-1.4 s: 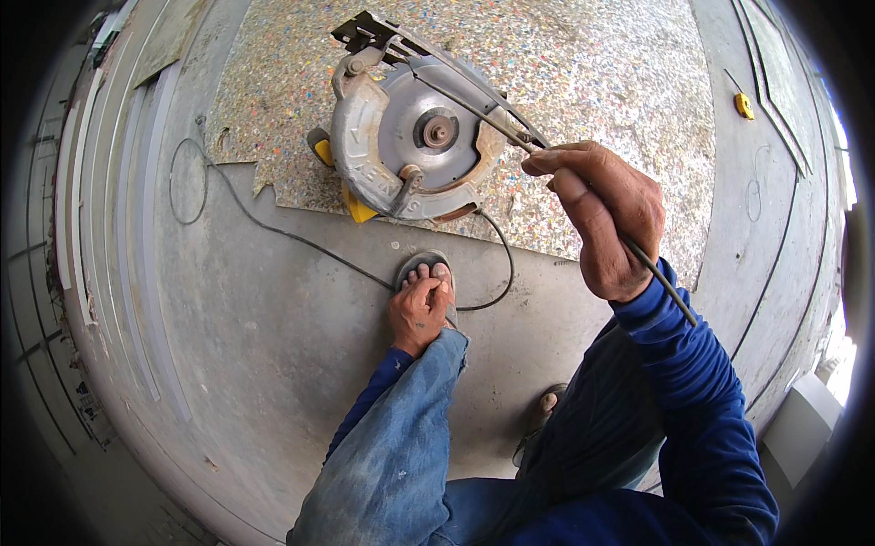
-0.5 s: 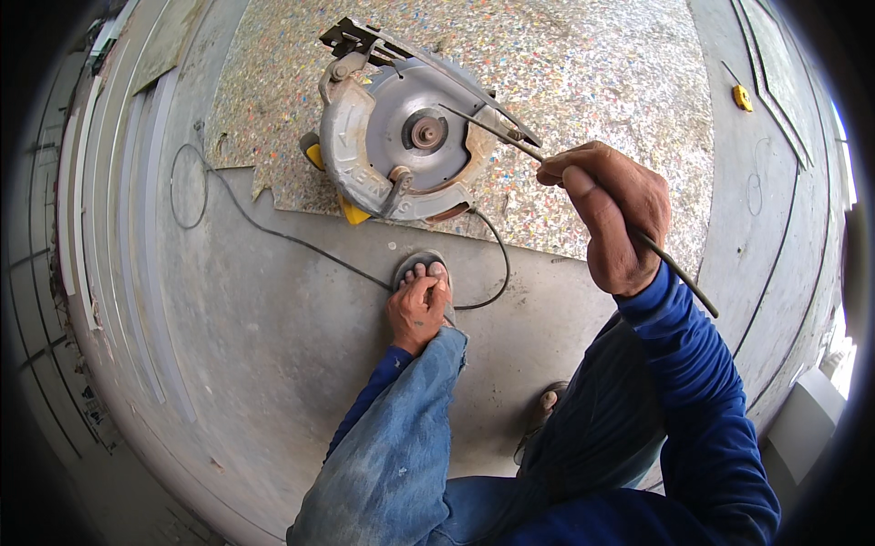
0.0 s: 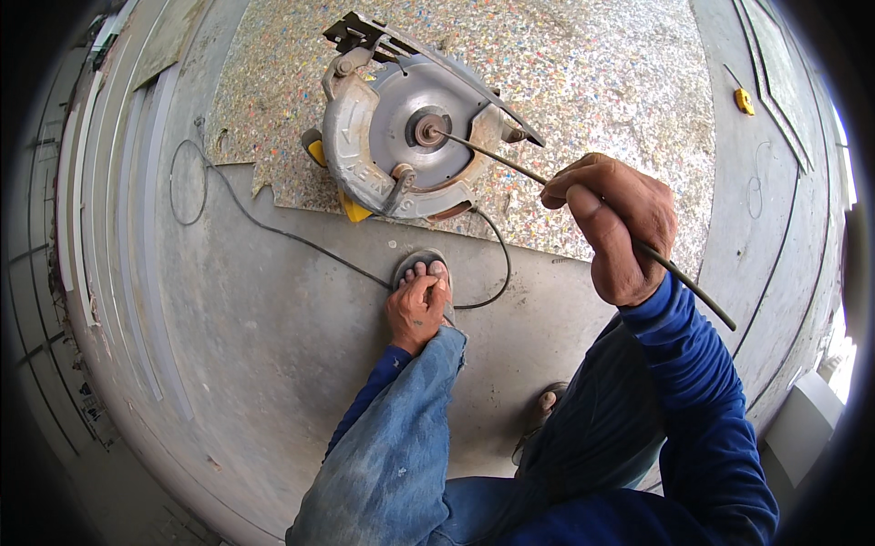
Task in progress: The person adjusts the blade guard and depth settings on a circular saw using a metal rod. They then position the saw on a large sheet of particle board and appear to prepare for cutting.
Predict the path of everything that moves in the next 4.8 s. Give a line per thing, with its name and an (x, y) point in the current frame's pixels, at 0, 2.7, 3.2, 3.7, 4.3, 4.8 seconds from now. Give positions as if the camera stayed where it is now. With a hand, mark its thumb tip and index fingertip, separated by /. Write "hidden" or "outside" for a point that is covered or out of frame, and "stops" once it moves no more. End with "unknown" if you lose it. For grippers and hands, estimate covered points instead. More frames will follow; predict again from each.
thin metal rod: (588, 207) hidden (625, 153) (637, 156) (633, 157) (608, 177)
left hand: (441, 282)/(435, 283) (434, 256)/(432, 256) (433, 279)/(426, 279) (437, 279)/(430, 282) stops

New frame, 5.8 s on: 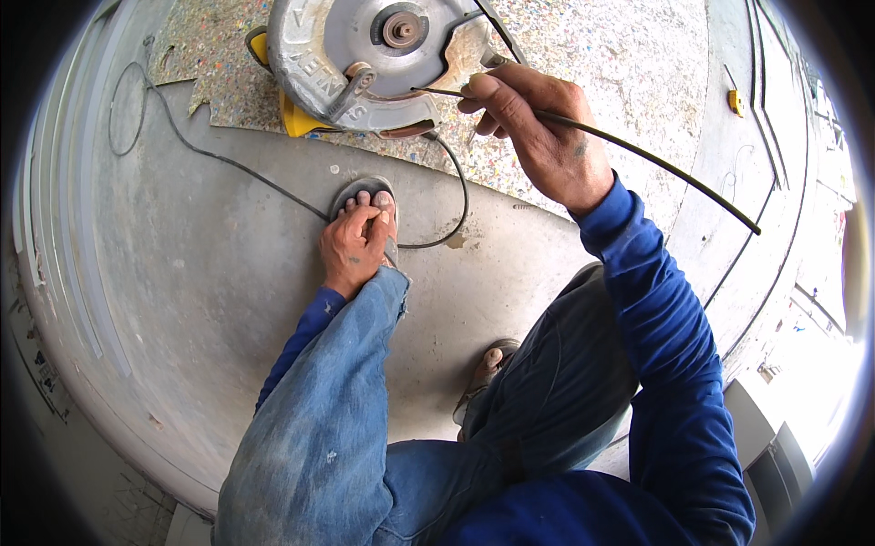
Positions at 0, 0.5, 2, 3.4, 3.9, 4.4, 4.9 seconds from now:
yellow and silver circular saw: (376, 49) (376, 49) (376, 49) (376, 49) (376, 49) (376, 49) (357, 45)
thin metal rod: (585, 128) (576, 131) (591, 129) (593, 97) (714, 124) (629, 171) (619, 177)
left hand: (383, 216)/(376, 218) (383, 217)/(374, 219) (382, 216)/(374, 219) (384, 217)/(375, 219) (355, 203)/(352, 205) (234, 45)/(255, 56) (264, 24)/(285, 20)
right hand: (482, 82)/(475, 100) (467, 86)/(474, 108) (473, 78)/(484, 103) (557, 47)/(520, 38) (716, 80)/(683, 54) (624, 158)/(640, 148) (620, 158)/(637, 147)

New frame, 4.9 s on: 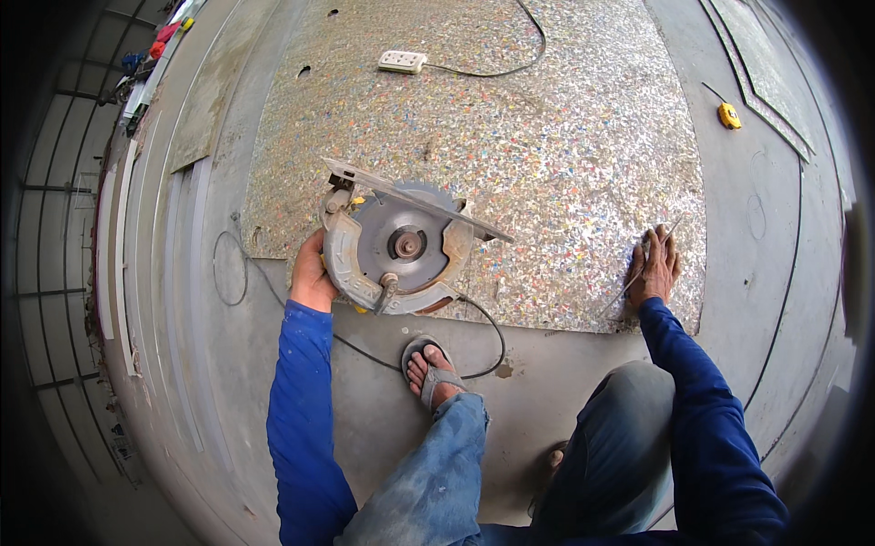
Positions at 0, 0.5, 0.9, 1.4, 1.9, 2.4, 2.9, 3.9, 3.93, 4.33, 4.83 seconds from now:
yellow and silver circular saw: (394, 243) (352, 250) (351, 299) (387, 315) (393, 319) (393, 313) (391, 303) (385, 298) stops
left hand: (326, 228)/(340, 222) (292, 276)/(279, 264) (318, 341)/(301, 333) (357, 356)/(350, 369) (367, 361)/(348, 367) (369, 363)/(348, 364) (355, 346)/(341, 350) (340, 335)/(325, 322) (341, 335)/(326, 322) (345, 335)/(332, 329) (344, 335)/(326, 319)

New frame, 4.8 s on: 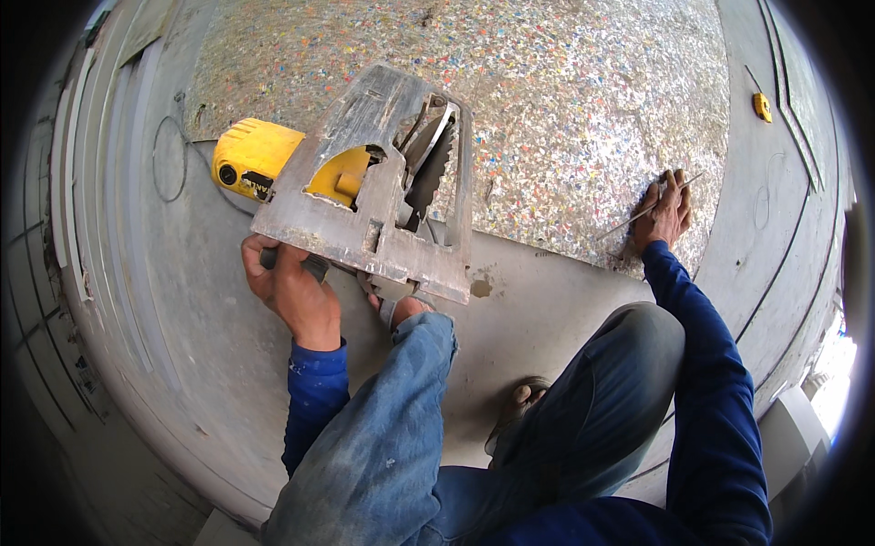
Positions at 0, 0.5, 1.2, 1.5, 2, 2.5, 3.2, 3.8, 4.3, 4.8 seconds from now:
yellow and silver circular saw: (353, 183) (356, 177) (345, 184) (348, 182) (350, 182) (350, 179) (361, 158) (336, 91) (360, 88) (354, 103)
left hand: (285, 235)/(263, 214) (285, 235)/(264, 211) (303, 238)/(282, 230) (303, 236)/(282, 228) (300, 239)/(279, 237) (298, 240)/(278, 227) (296, 207)/(292, 207) (244, 98)/(252, 115) (283, 107)/(290, 125) (302, 122)/(308, 147)

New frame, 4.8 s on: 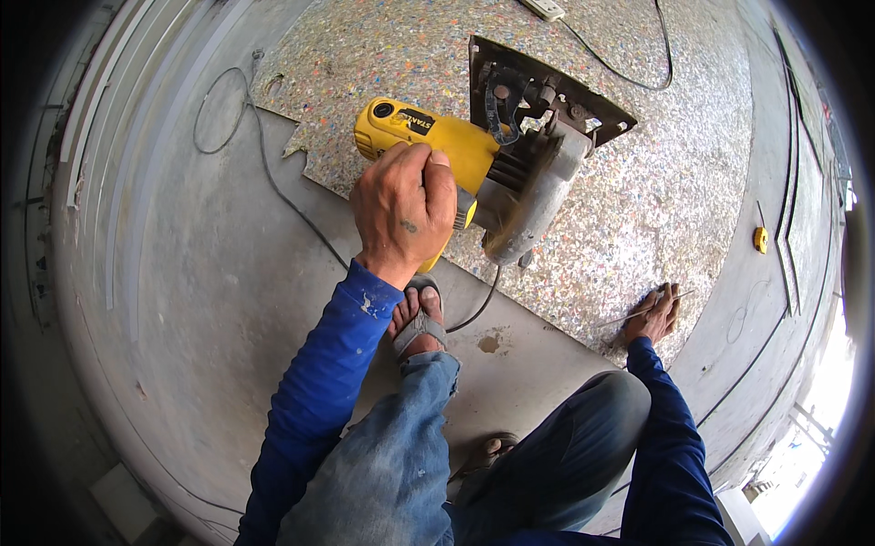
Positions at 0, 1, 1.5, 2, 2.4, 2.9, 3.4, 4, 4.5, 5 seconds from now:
yellow and silver circular saw: (485, 161) (404, 149) (384, 153) stops
left hand: (437, 155)/(425, 177) (314, 179)/(331, 187) (293, 182)/(315, 170) stops

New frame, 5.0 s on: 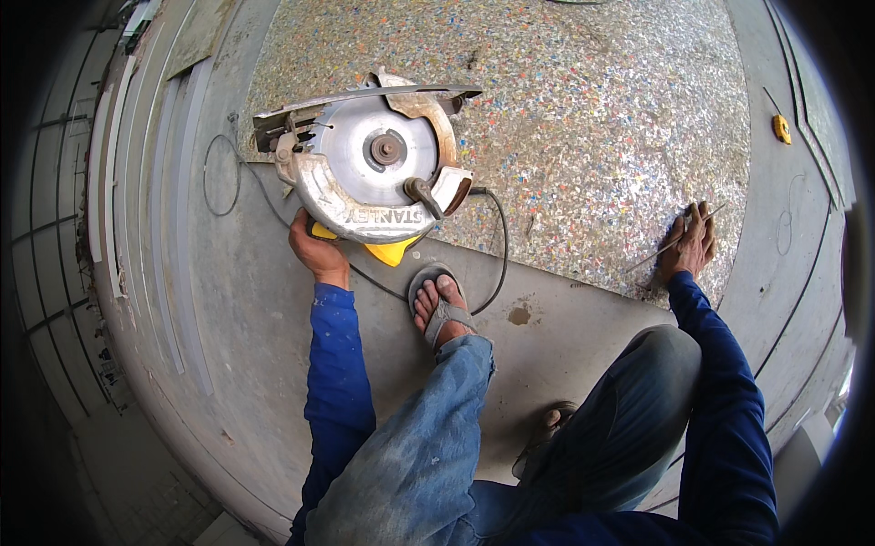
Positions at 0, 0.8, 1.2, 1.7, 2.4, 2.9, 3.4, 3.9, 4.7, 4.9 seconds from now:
yellow and silver circular saw: (372, 162) (372, 162) (371, 162) (370, 162) (370, 163) (362, 160) (427, 169) stops
left hand: (292, 219)/(310, 199) (292, 218)/(310, 199) (292, 218)/(308, 199) (291, 218)/(308, 199) (291, 218)/(309, 199) (287, 218)/(304, 203) (445, 56)/(447, 45) (452, 70)/(481, 44) (465, 68)/(466, 58) (488, 56)/(486, 52)

